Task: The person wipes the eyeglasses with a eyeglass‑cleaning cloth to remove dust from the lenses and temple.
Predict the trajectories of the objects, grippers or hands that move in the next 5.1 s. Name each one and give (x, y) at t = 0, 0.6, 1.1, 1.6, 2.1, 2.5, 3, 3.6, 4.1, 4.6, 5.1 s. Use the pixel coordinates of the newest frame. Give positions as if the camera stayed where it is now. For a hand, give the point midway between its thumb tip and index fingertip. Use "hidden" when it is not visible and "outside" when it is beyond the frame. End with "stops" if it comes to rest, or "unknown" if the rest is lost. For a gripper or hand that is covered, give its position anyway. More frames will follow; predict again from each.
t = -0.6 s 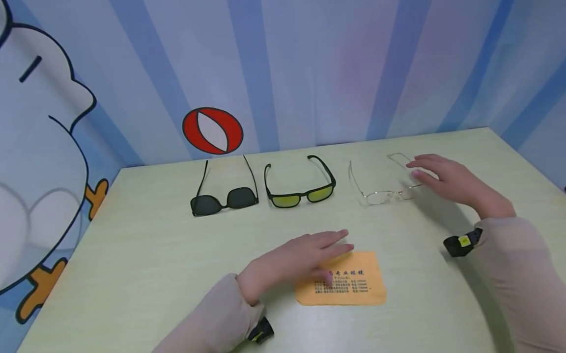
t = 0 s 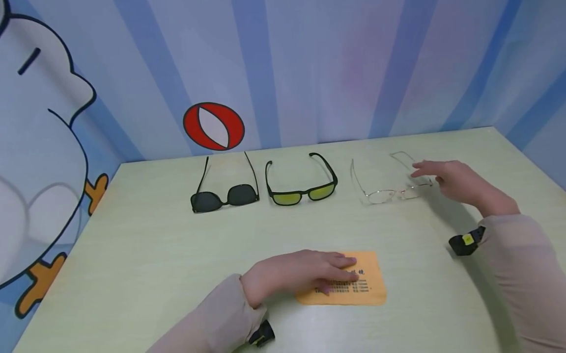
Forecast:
thin metal-frame eyeglasses: (395, 191) (396, 191) (388, 194) (377, 195) (369, 191) (360, 185) (354, 178) (345, 172) (337, 172) (335, 180) (342, 179)
orange cleaning cloth: (341, 278) (341, 278) (341, 282) (343, 283) (345, 285) (348, 289) (336, 240) (340, 179) (340, 173) (354, 179) (363, 177)
left hand: (342, 277) (342, 280) (341, 282) (342, 284) (342, 287) (344, 281) (333, 223) (341, 177) (347, 181) (358, 189) (366, 198)
right hand: (413, 177) (412, 187) (409, 199) (399, 199) (393, 198) (387, 194) (382, 186) (366, 178) (364, 181) (364, 180) (374, 169)

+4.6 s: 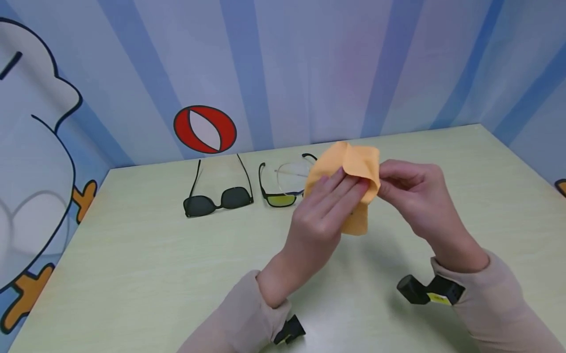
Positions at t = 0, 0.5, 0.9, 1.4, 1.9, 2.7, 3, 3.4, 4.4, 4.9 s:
thin metal-frame eyeglasses: (329, 180) (337, 180) (340, 174) (333, 176) (337, 186) (354, 176) (345, 180) (339, 189) (355, 183) (348, 183)
orange cleaning cloth: (348, 178) (357, 177) (343, 174) (334, 175) (351, 182) (357, 180) (347, 180) (357, 192) (369, 183) (345, 181)
left hand: (352, 189) (360, 197) (346, 186) (342, 182) (356, 192) (360, 195) (351, 188) (361, 194) (369, 205) (355, 189)
right hand: (357, 179) (367, 168) (374, 169) (368, 177) (361, 179) (387, 165) (376, 173) (364, 179) (383, 169) (380, 172)

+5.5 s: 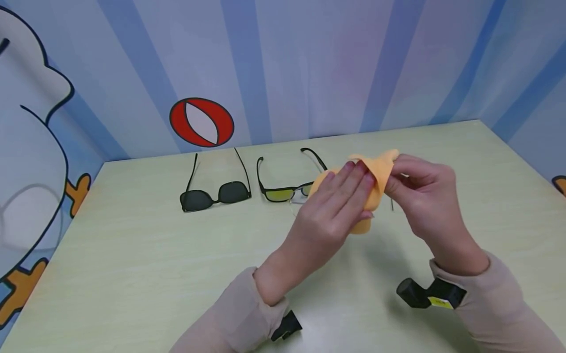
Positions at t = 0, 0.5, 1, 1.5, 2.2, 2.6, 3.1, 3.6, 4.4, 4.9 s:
thin metal-frame eyeglasses: (342, 187) (356, 186) (365, 178) (373, 170) (387, 177) (393, 176) (397, 179) (401, 178) (412, 176) (426, 171)
orange cleaning cloth: (361, 185) (368, 179) (378, 186) (323, 178) (366, 207) (372, 204) (364, 200) (362, 197) (375, 193) (370, 193)
left hand: (365, 193) (369, 199) (378, 215) (312, 161) (363, 194) (370, 200) (372, 200) (373, 200) (380, 212) (375, 206)
right hand: (365, 172) (375, 167) (395, 160) (419, 152) (422, 143) (428, 142) (436, 150) (439, 152) (447, 153) (475, 147)

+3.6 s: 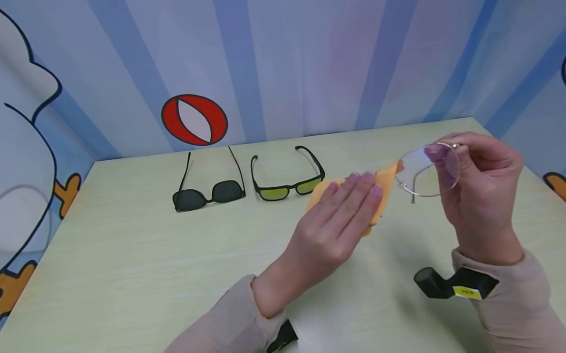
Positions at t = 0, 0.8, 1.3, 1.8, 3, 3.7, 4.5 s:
thin metal-frame eyeglasses: (394, 176) (405, 175) (419, 170) hidden (410, 157) (387, 166) (378, 170)
orange cleaning cloth: (356, 196) (369, 192) (364, 192) (362, 197) (361, 189) (358, 191) (351, 185)
left hand: (367, 199) (374, 210) (369, 205) (358, 194) (361, 197) (352, 192) (353, 190)
right hand: (432, 150) (440, 151) (468, 145) unknown

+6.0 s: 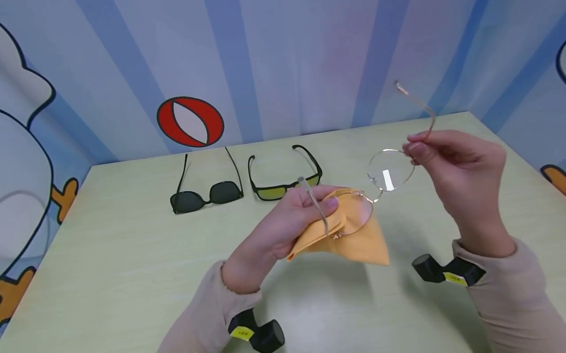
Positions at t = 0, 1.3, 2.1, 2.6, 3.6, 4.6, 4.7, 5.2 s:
thin metal-frame eyeglasses: (377, 194) (381, 236) (383, 240) (369, 238) (384, 248) (390, 244) stops
orange cleaning cloth: (342, 230) (364, 193) (361, 196) (360, 198) (357, 209) (355, 195) (357, 197) (361, 202)
left hand: (340, 197) (370, 219) (361, 215) (360, 220) (366, 220) (360, 211) (363, 212) (369, 217)
right hand: (400, 148) (366, 172) (361, 176) (368, 171) (359, 179) (374, 178) (370, 180) (366, 178)

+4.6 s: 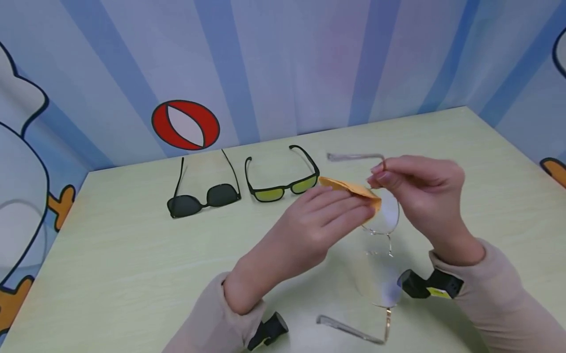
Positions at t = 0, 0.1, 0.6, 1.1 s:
orange cleaning cloth: (351, 195) (354, 197) (358, 202) (362, 209)
left hand: (357, 211) (360, 212) (366, 217) (366, 223)

